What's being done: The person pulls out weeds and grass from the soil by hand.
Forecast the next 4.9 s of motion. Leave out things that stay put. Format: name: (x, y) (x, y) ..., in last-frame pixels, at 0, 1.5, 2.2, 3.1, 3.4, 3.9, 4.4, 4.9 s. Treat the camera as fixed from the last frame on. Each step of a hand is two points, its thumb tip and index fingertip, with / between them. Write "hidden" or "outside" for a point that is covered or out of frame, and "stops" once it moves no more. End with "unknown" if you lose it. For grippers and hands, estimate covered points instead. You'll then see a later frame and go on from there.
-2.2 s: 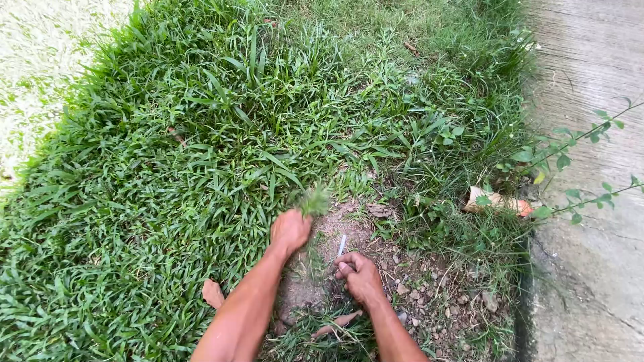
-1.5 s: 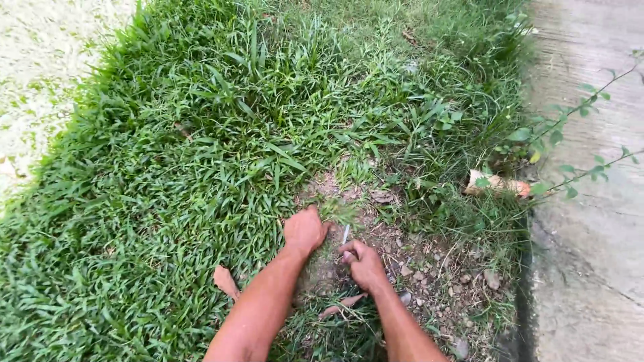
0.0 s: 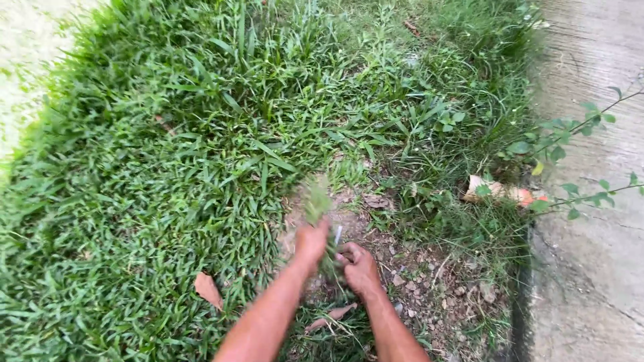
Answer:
bunch of green grass and weeds: (317, 204) (337, 214) (381, 223) (359, 175) (360, 206) (339, 191) (360, 180) (425, 221)
left hand: (324, 219)/(323, 231) (336, 234)/(324, 218) (366, 242)/(361, 240) (347, 196)/(342, 191) (338, 221)/(338, 216) (335, 211)/(324, 196) (356, 201)/(348, 195) (423, 241)/(409, 234)
right hand: (337, 256)/(334, 250) (373, 248)/(371, 243) (389, 258)/(391, 253) (393, 251)/(394, 248) (391, 253)/(393, 250) (390, 256)/(392, 251) (394, 250)/(397, 247) (427, 243)/(429, 237)

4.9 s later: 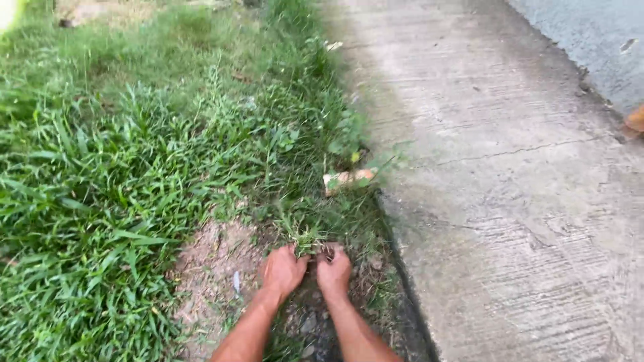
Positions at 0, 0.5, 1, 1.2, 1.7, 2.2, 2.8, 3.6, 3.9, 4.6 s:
bunch of green grass and weeds: (303, 237) (318, 242) (389, 270) (399, 264) (347, 240) (408, 266) (356, 239) (380, 255) (393, 264) (308, 243)
left hand: (306, 256)/(296, 255) (318, 264)/(312, 250) (375, 298)/(377, 287) (379, 284)/(375, 281) (343, 257)/(340, 260) (391, 286)/(389, 274) (341, 258)/(344, 258) (368, 279)/(365, 263) (377, 291)/(374, 287) (306, 262)/(304, 265)
right hand: (317, 255)/(318, 248) (339, 268)/(341, 265) (390, 295)/(392, 291) (414, 304)/(417, 298) (411, 286)/(417, 286) (405, 289)/(408, 294) (409, 285)/(419, 280) (384, 277)/(393, 293) (402, 262)/(408, 269) (381, 249)/(389, 253)

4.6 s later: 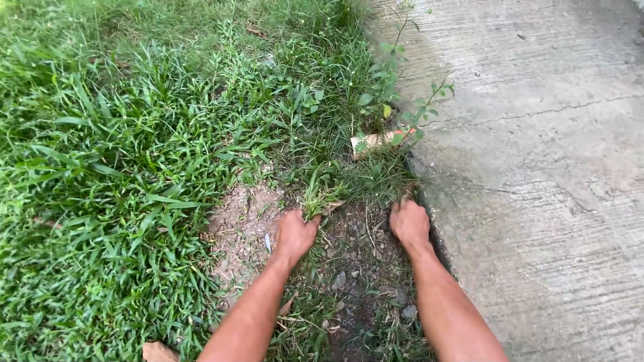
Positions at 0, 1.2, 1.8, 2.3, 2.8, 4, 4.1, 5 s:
bunch of green grass and weeds: (318, 199) (391, 178) (292, 195) (313, 193) (322, 193) (304, 197) (303, 198) (374, 192)
left hand: (317, 218)/(315, 220) (382, 193)/(375, 188) (298, 207)/(296, 212) (325, 203)/(319, 211) (335, 206)/(331, 216) (316, 204)/(309, 210) (316, 204)/(307, 210) (375, 208)/(364, 192)
right hand: (393, 204)/(401, 209) (415, 205)/(410, 196) (395, 215)/(396, 192) (381, 210)/(386, 221) (393, 178)/(401, 159) (379, 207)/(375, 185) (379, 199)/(375, 191) (415, 208)/(394, 221)

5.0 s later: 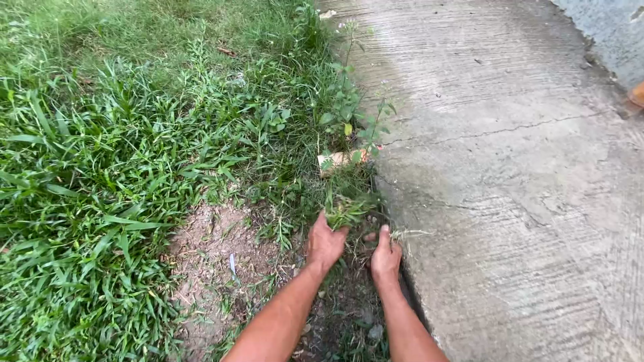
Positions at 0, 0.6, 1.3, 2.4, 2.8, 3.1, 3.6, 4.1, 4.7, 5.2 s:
bunch of green grass and weeds: (345, 211) (373, 202) (295, 217) (308, 234) (320, 220) (322, 214) (321, 225) (320, 240) stops
tall leafy weed stem: (374, 127) (374, 127) (374, 127) (374, 127) (374, 127) (374, 127) (372, 112) (342, 153) hidden hidden
left hand: (346, 228)/(336, 211) (357, 213)/(354, 195) (294, 227)/(291, 229) (303, 242)/(305, 239) (314, 237)/(305, 227) (318, 228)/(316, 228) (319, 238)/(318, 231) (336, 233)/(329, 234) (316, 233)/(316, 229) (318, 235)/(319, 231)
right hand: (386, 227)/(367, 240) (376, 225)/(367, 239) (366, 222)/(392, 206) (333, 259)/(328, 256) (361, 201)/(383, 191) (358, 182)/(367, 173) (369, 190)/(369, 199) (334, 255)/(330, 249) (361, 208)/(369, 202) (353, 223)/(356, 216)

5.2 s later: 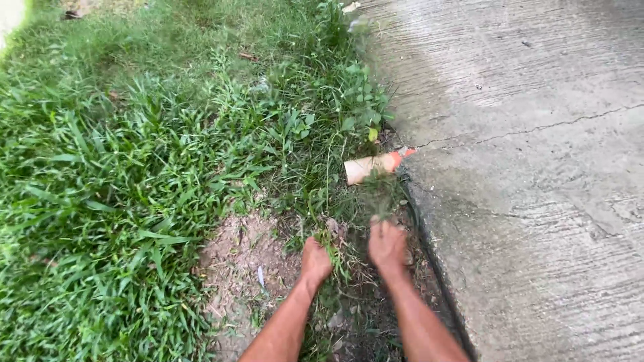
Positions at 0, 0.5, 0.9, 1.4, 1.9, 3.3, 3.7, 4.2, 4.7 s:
bunch of green grass and weeds: (337, 246) (335, 245) (336, 244) (336, 245) (336, 248) (335, 247) (317, 241) (315, 241) (324, 240)
left hand: (338, 238)/(339, 234) (324, 241)/(325, 231) (324, 238)/(330, 232) (333, 242)/(335, 236) (334, 244)/(338, 236) (348, 243)/(336, 251) (319, 242)/(318, 236) (320, 240)/(316, 235) (326, 242)/(318, 238)
right hand: (375, 224)/(378, 216) (383, 192)/(407, 174) (383, 186)/(400, 174) (385, 180)/(389, 173) (384, 192)/(389, 172) (346, 246)/(348, 253) (379, 203)/(383, 186) (377, 197)/(383, 207) (359, 193)/(374, 176)

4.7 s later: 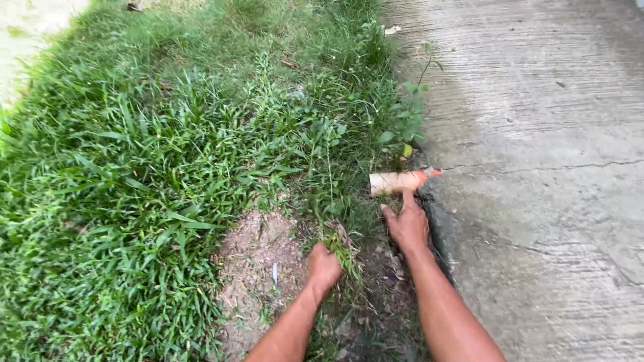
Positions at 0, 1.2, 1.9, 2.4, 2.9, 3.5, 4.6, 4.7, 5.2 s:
bunch of green grass and weeds: (342, 247) (335, 248) (326, 252) (329, 252) (322, 248) (317, 252) (332, 245) (328, 253) (276, 239)
left hand: (344, 249)/(335, 245) (336, 246)/(334, 244) (329, 248)/(328, 244) (331, 252)/(328, 250) (315, 252)/(310, 254) (326, 253)/(320, 252) (354, 269)/(347, 260) (328, 255)/(336, 259) (282, 254)/(283, 253)
right hand: (382, 206)/(398, 191) (384, 218)/(387, 236) (383, 212)/(377, 196) (381, 214)/(385, 222) (407, 238)/(403, 214) (370, 208)/(370, 196) (349, 232)/(345, 247) (342, 237)/(337, 257) (331, 232)/(356, 230)

